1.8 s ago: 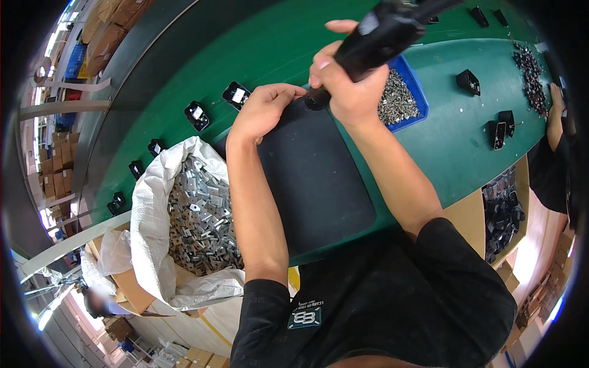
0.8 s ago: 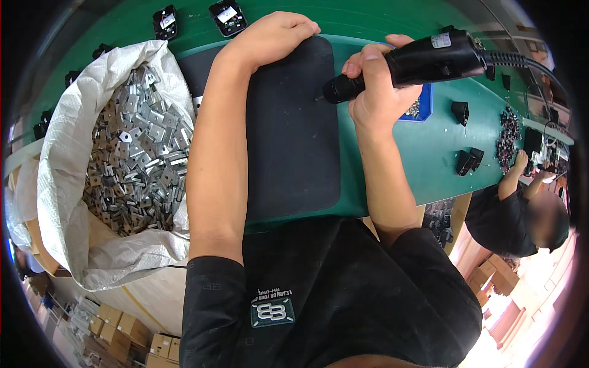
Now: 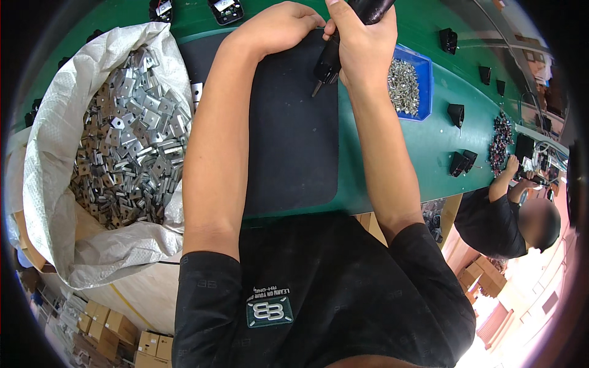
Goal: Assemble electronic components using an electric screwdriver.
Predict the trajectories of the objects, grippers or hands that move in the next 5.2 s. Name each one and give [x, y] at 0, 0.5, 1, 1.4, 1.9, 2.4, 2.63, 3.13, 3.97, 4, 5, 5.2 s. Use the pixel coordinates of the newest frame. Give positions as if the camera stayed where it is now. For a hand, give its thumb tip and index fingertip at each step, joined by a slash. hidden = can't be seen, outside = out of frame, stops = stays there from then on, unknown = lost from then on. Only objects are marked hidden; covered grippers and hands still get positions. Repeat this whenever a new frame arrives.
black electric screwdriver: [350, 28] [405, 38] [433, 37] outside outside outside outside outside [425, 9] [428, 10] [528, 152] [524, 137]
black plastic electronics housing: [448, 40] [448, 40] [448, 40] [448, 40] [448, 40] [448, 40] [448, 40] [448, 40] [448, 40] [448, 40] [423, 28] [412, 10]
left hand: [318, 30]/[315, 22] [315, 29]/[318, 32] [306, 22]/[289, 28] [280, 41]/[290, 38] [301, 47]/[316, 40] [294, 51]/[283, 46] [294, 51]/[283, 46] [291, 50]/[283, 48] [290, 46]/[293, 48] [290, 45]/[295, 47] [413, 39]/[420, 17] [399, 22]/outside
right hand: outside [406, 10]/[421, 0] [436, 14]/[453, 6] outside outside outside outside outside outside outside [550, 174]/[559, 145] [551, 157]/[556, 124]

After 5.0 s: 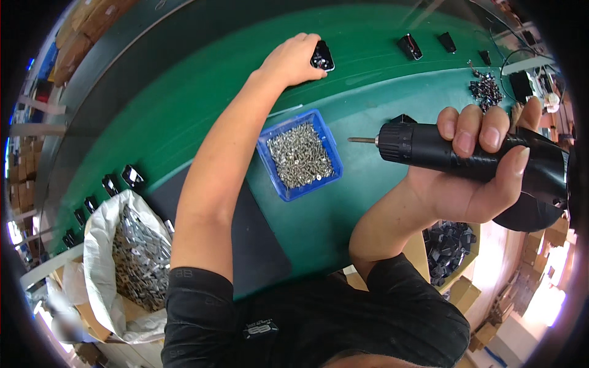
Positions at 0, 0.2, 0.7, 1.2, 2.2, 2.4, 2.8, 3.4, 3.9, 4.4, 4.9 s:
black electric screwdriver: [469, 156] [450, 138] [354, 91] [402, 94] [376, 120] [377, 122] [379, 127] [405, 134] [417, 165] [378, 193] [367, 209]
black plastic electronics housing: [321, 56] [278, 63] [226, 210] stops
small metal plate with hole: hidden hidden [183, 242] [189, 236] [229, 210] [229, 209] stops
left hand: [321, 74]/[316, 43] [281, 81]/[272, 44] [240, 233]/[211, 196] [193, 240]/[186, 233] [229, 208]/[220, 204] [230, 204]/[220, 195] [219, 193]/[211, 174] [309, 164]/[307, 159] [267, 180]/[274, 167] [256, 207]/[256, 194] [259, 207]/[261, 195]
right hand: [524, 171]/[529, 95] [514, 141]/[504, 63] [342, 58]/[355, 8] [433, 53]/[413, 51] [432, 79]/[393, 75] [433, 77]/[393, 72] [447, 89]/[401, 78] [469, 107]/[436, 103] [509, 193]/[507, 98] [470, 253]/[478, 113] [453, 286]/[483, 143]

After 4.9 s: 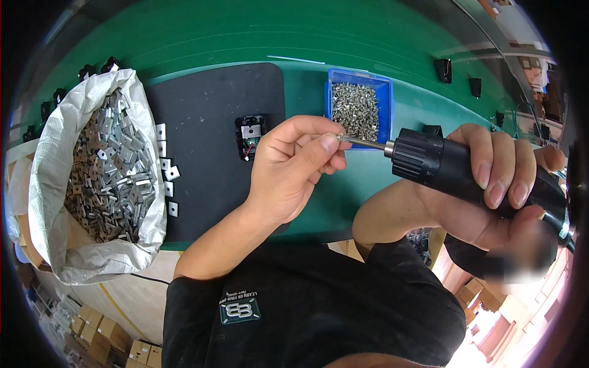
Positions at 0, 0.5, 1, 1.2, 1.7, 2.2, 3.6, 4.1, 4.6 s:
black electric screwdriver: [474, 177] [455, 193] [347, 155] [317, 136] [319, 132] [312, 132] [479, 141] [516, 138] [524, 146]
black plastic electronics housing: [251, 136] [251, 136] [258, 139] [262, 142] [263, 141] hidden [251, 37] [208, 40] [208, 40]
small metal plate with hole: [251, 131] [251, 131] [260, 132] [263, 136] [262, 136] hidden [250, 34] [208, 37] [208, 37]
small silver screw: [341, 137] [314, 141] [226, 146] [219, 137] [231, 135] [229, 135] hidden hidden hidden
left hand: [324, 140]/[334, 127] [275, 124]/[308, 122] [265, 168]/[252, 107] [271, 168]/[259, 114] [272, 168]/[262, 116] unknown
right hand: [531, 238]/[556, 164] [506, 278]/[558, 211] [394, 225]/[438, 81] [316, 167]/[377, 46] [310, 144]/[367, 57] [304, 151]/[356, 62] [505, 147]/[511, 61] [497, 135]/[509, 72] [509, 173]/[514, 79]

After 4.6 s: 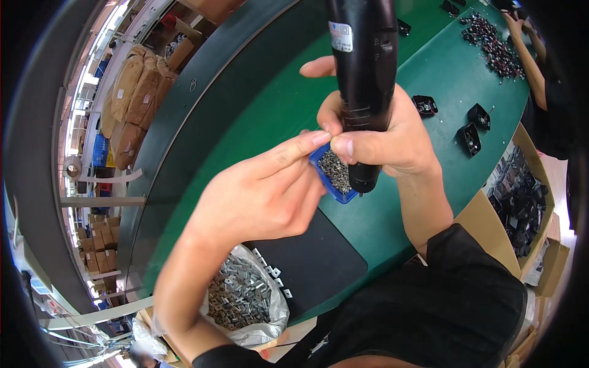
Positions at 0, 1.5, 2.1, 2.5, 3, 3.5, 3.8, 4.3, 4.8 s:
black electric screwdriver: [365, 83] [342, 99] [349, 98] [462, 90] [480, 118] [448, 122] [419, 127] [388, 180] [396, 187]
black plastic electronics housing: [355, 70] [355, 70] [355, 70] [355, 70] [354, 79] [286, 121] [305, 228] [307, 235] [310, 235]
left hand: [309, 177]/[297, 169] [277, 197]/[271, 188] [272, 190]/[264, 185] [321, 114]/[310, 109] [362, 90]/[349, 67] [303, 131]/[290, 126] [323, 231]/[310, 224] [323, 254]/[311, 244] [339, 290]/[327, 275]
right hand: [340, 146]/[311, 67] [318, 177]/[288, 109] [333, 158]/[292, 99] [451, 133]/[414, 22] [521, 160]/[481, 39] [513, 127]/[449, 23] [455, 106]/[401, 44] [381, 182]/[378, 136] [389, 200]/[388, 136]

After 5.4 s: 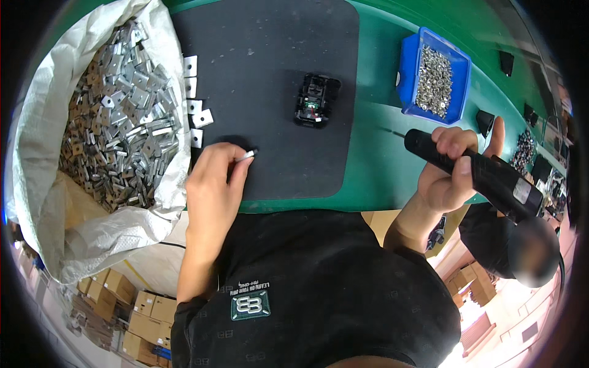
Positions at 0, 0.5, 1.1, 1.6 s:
black electric screwdriver: [474, 173] [503, 177] [502, 176] [502, 165]
small metal plate with hole: [246, 155] [286, 84] [313, 95] [322, 95]
left hand: [245, 158]/[238, 152] [273, 93]/[263, 84] [298, 101]/[293, 88] [304, 104]/[302, 87]
right hand: [469, 169]/[499, 119] [519, 184]/[543, 164] [522, 203]/[546, 175] [529, 194]/[546, 166]

